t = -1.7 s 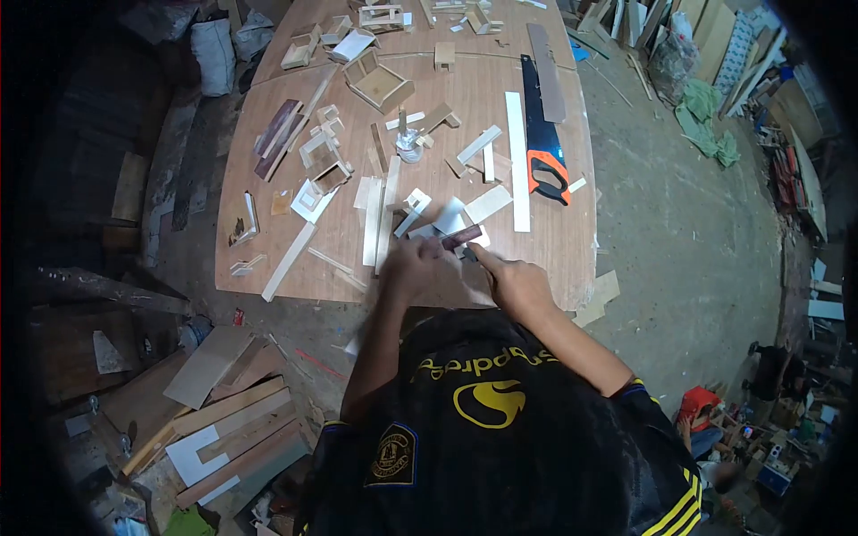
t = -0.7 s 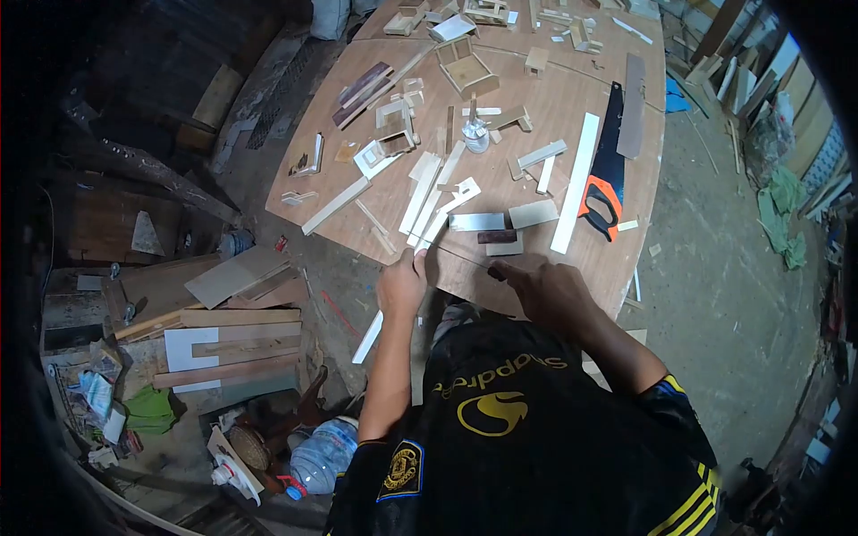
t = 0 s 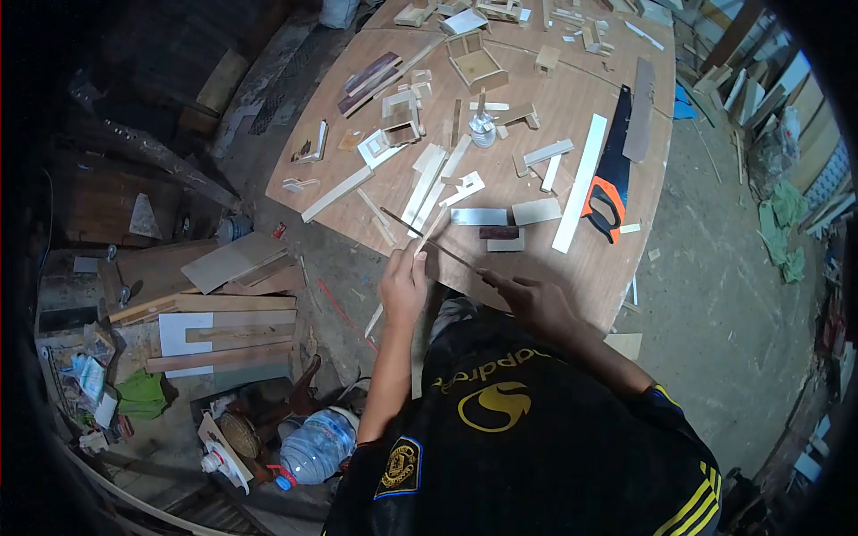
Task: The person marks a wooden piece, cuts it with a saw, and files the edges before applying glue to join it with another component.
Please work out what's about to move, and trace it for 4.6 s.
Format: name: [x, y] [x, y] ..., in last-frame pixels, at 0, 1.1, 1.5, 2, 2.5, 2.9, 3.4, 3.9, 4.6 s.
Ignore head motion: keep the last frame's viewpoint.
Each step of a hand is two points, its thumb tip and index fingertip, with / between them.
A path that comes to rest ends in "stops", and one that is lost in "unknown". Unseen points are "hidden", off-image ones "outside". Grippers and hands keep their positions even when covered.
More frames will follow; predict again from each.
thin black-handled saw: [445, 251] [462, 261] [463, 258] [465, 249] [466, 242] [465, 230] [467, 255] [438, 214] [422, 168]
long pale wooden strip: [421, 245] [441, 255] [449, 256] [449, 244] [450, 239] [428, 232] [449, 245] [433, 211] [429, 181]
left hand: [421, 254]/[417, 243] [441, 259]/[434, 258] [447, 257]/[440, 255] [448, 245]/[443, 248] [451, 237]/[445, 239] [426, 232]/[422, 233] [447, 249]/[442, 246] [431, 219]/[426, 221] [423, 181]/[423, 184]
right hand: [508, 296]/[489, 274] [504, 291]/[484, 263] [500, 282]/[477, 261] [492, 264]/[470, 243] [496, 259]/[479, 247] [507, 250]/[495, 238] [497, 279]/[476, 249] [473, 250]/[454, 221] [434, 200]/[439, 188]

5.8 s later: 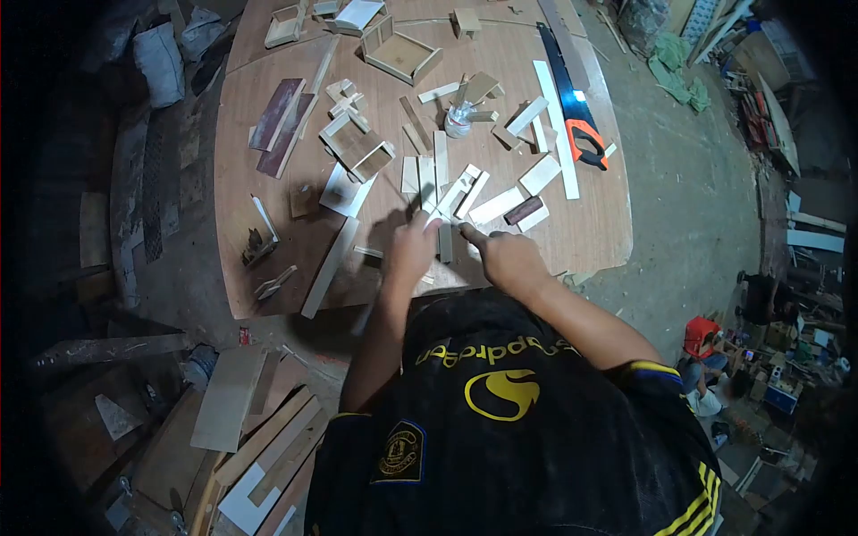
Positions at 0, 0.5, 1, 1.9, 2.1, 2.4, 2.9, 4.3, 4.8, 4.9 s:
thin black-handled saw: [453, 224] [449, 228] [449, 225] [484, 217] [487, 222] [490, 222] [484, 213] [517, 234] [526, 233] [526, 235]
long pale wooden strip: [434, 217] [422, 219] [426, 219] [445, 217] [466, 220] [469, 228] [461, 227] [451, 244] stops
left hand: [430, 219]/[422, 221] [423, 226]/[413, 230] [434, 224]/[427, 225] [454, 222]/[445, 224] [476, 225]/[466, 227] [474, 227]/[463, 231] [458, 230]/[455, 237] [455, 236]/[452, 244] [453, 245]/[446, 254] [452, 246]/[445, 254]
right hand: [494, 249]/[469, 226] [492, 256]/[466, 234] [494, 252]/[472, 235] [517, 229]/[496, 221] [518, 225]/[500, 219] [519, 228]/[507, 219] [525, 217]/[501, 214] [560, 233]/[545, 222] [567, 240]/[551, 230] [573, 243]/[555, 229]

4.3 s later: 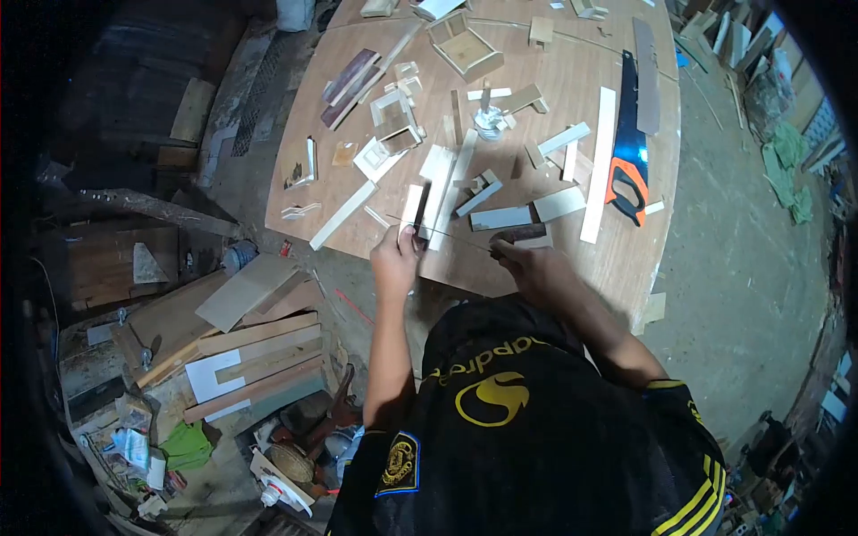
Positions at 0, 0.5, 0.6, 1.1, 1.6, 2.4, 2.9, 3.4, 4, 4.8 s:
thin black-handled saw: [460, 240] [460, 244] [457, 246] [448, 250] [445, 247] [447, 243] [454, 247] [466, 250] [476, 161] [597, 208]
long pale wooden strip: [405, 228] [406, 230] [399, 228] [401, 226] [395, 226] [429, 230] [408, 233] [383, 236] [427, 234] [458, 174]
left hand: [408, 222]/[410, 229] [408, 230]/[405, 236] [401, 229]/[400, 234] [402, 226]/[402, 233] [397, 234]/[397, 240] [434, 246]/[429, 247] [413, 236]/[409, 238] [384, 238]/[384, 242] [440, 244]/[445, 261] [473, 192]/[472, 188]
right hand: [504, 256]/[499, 241] [504, 266]/[496, 250] [509, 271]/[498, 250] [504, 268]/[497, 256] [506, 270]/[498, 258] [492, 261]/[486, 253] [498, 265]/[488, 257] [513, 265]/[506, 258] [473, 239]/[480, 230] [556, 225]/[555, 243]

